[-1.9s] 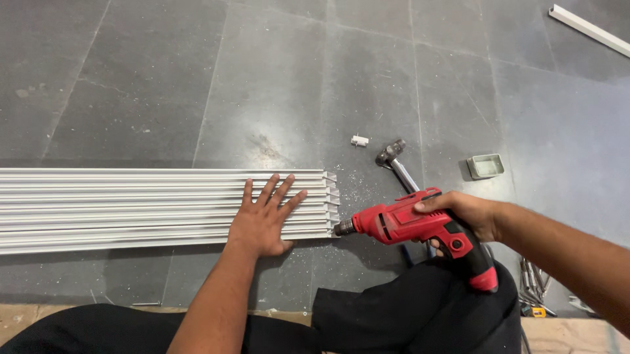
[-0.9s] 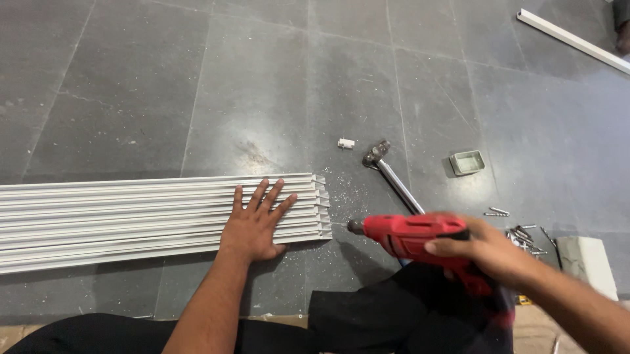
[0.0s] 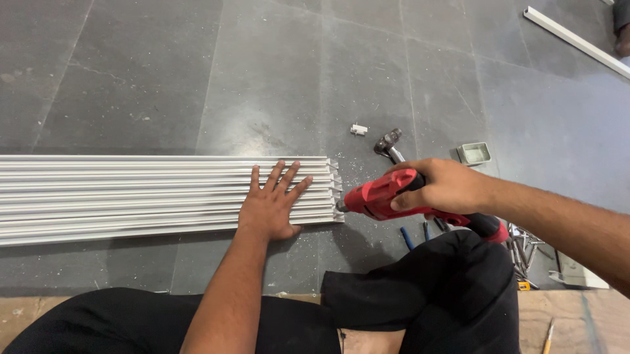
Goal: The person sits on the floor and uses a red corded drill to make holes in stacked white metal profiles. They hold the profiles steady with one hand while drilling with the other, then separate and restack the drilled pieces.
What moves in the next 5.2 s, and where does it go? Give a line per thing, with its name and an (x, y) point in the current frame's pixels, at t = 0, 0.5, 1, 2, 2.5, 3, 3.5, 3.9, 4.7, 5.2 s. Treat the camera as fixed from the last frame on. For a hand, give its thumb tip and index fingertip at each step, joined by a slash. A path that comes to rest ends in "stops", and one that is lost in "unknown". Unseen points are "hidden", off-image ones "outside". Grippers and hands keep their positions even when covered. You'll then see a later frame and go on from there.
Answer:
red corded drill: (406, 197) (405, 196) (394, 194) (369, 202) (360, 199) (353, 200) (352, 199) (398, 194) (410, 193) (424, 206)
right hand: (393, 206)/(390, 176) (392, 207)/(388, 175) (378, 204)/(376, 176) (369, 221)/(369, 186) (367, 221)/(365, 184) (362, 220)/(353, 186) (365, 220)/(354, 186) (388, 205)/(377, 181) (413, 184)/(407, 195) (438, 189)/(424, 208)

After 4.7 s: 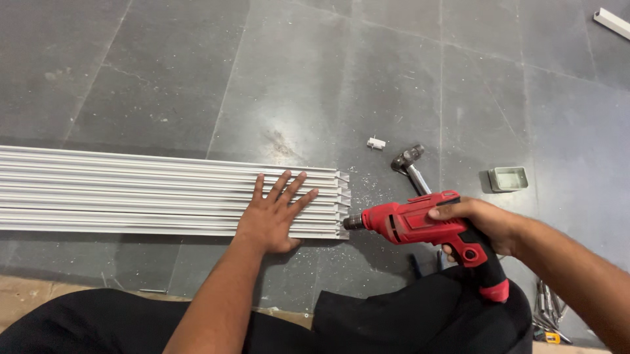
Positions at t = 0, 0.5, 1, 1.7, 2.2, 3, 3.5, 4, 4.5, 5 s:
red corded drill: (428, 222) (445, 237) (427, 201) (399, 178) (388, 178) (369, 183) (368, 184) (357, 183) (352, 178) (342, 175)
stack of white metal profiles: (173, 196) (184, 197) (183, 186) (182, 180) (189, 180) stops
left hand: (299, 245)/(316, 192) (299, 244)/(318, 190) (302, 223)/(313, 168) (304, 215)/(313, 160) (304, 214)/(312, 159) (304, 210)/(311, 157) stops
right hand: (431, 214)/(426, 223) (462, 221)/(444, 240) (416, 210)/(407, 175) (386, 184)/(388, 165) (375, 183)/(380, 165) (356, 183)/(365, 167) (360, 187)/(369, 164) (354, 189)/(361, 165) (353, 187)/(359, 159) (351, 185)/(350, 160)

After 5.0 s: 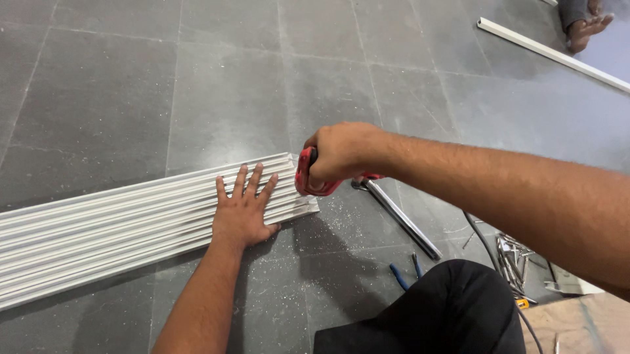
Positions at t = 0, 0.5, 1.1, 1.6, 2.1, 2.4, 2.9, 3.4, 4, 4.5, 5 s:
red corded drill: (313, 177) (321, 172) (314, 175) (358, 168) (372, 166) (379, 169) (404, 176) (357, 159) (350, 161) (349, 161) (338, 160)
stack of white metal profiles: (157, 222) (150, 222) (158, 221) (147, 225) (137, 226) (141, 225) (147, 226) (133, 231) stops
right hand: (325, 181)/(317, 163) (329, 180)/(320, 161) (327, 184)/(315, 165) (353, 171)/(348, 163) (374, 163)/(371, 161) (384, 163)/(376, 169) (416, 172)/(403, 170) (350, 162)/(339, 147) (340, 167)/(335, 148) (339, 165)/(334, 147) (330, 165)/(327, 151)

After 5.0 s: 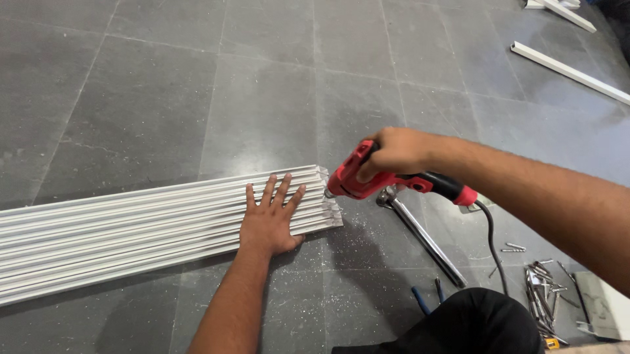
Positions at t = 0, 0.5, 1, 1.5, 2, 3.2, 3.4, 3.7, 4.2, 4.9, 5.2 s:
red corded drill: (372, 174) (357, 176) (351, 184) (350, 180) (347, 182) (381, 175) (385, 176) (396, 178) (401, 187) (416, 196) (418, 177)
right hand: (365, 179)/(361, 164) (344, 180)/(347, 168) (350, 191)/(350, 171) (346, 182)/(348, 167) (352, 187)/(348, 170) (372, 172)/(371, 166) (378, 173)/(376, 172) (390, 173)/(388, 176) (406, 177)/(399, 184) (423, 193)/(413, 195) (412, 178)/(400, 162)

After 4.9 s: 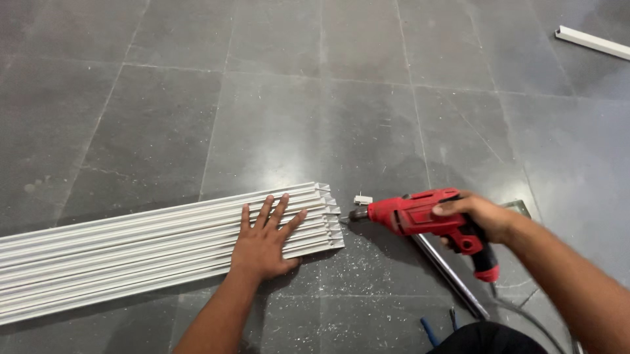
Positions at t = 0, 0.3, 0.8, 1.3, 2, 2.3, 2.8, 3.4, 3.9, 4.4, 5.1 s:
red corded drill: (425, 213) (418, 195) (378, 192) (371, 192) (354, 188) (355, 187) (346, 192) (337, 195) (354, 190) (385, 181) (400, 185)
right hand: (431, 210)/(423, 211) (408, 198)/(398, 178) (362, 198)/(360, 175) (354, 196)/(356, 176) (331, 189)/(341, 185) (333, 187)/(341, 177) (339, 196)/(346, 180) (334, 202)/(338, 181) (344, 194)/(344, 179) (375, 181)/(374, 176) (411, 179)/(399, 180)

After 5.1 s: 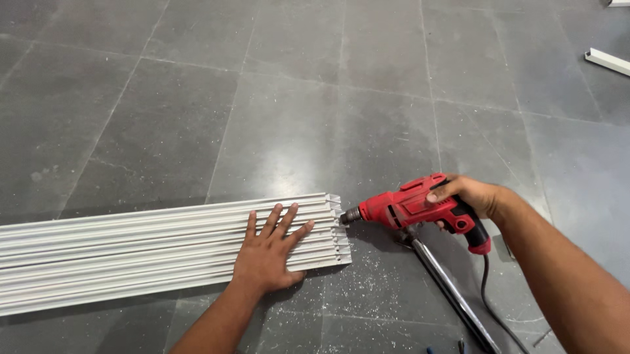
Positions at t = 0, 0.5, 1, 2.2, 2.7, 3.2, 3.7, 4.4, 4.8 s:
red corded drill: (418, 204) (426, 215) (421, 207) (352, 195) (345, 199) (336, 202) (329, 205) (367, 190) (390, 188)
stack of white metal profiles: (173, 250) (188, 249) (169, 251) (157, 252) (164, 250) stops
right hand: (431, 199)/(417, 197) (440, 209)/(431, 218) (417, 213)/(407, 189) (335, 194)/(344, 184) (337, 204)/(345, 191) (336, 214)/(343, 194) (333, 215)/(339, 197) (351, 191)/(356, 184) (379, 188)/(379, 182)

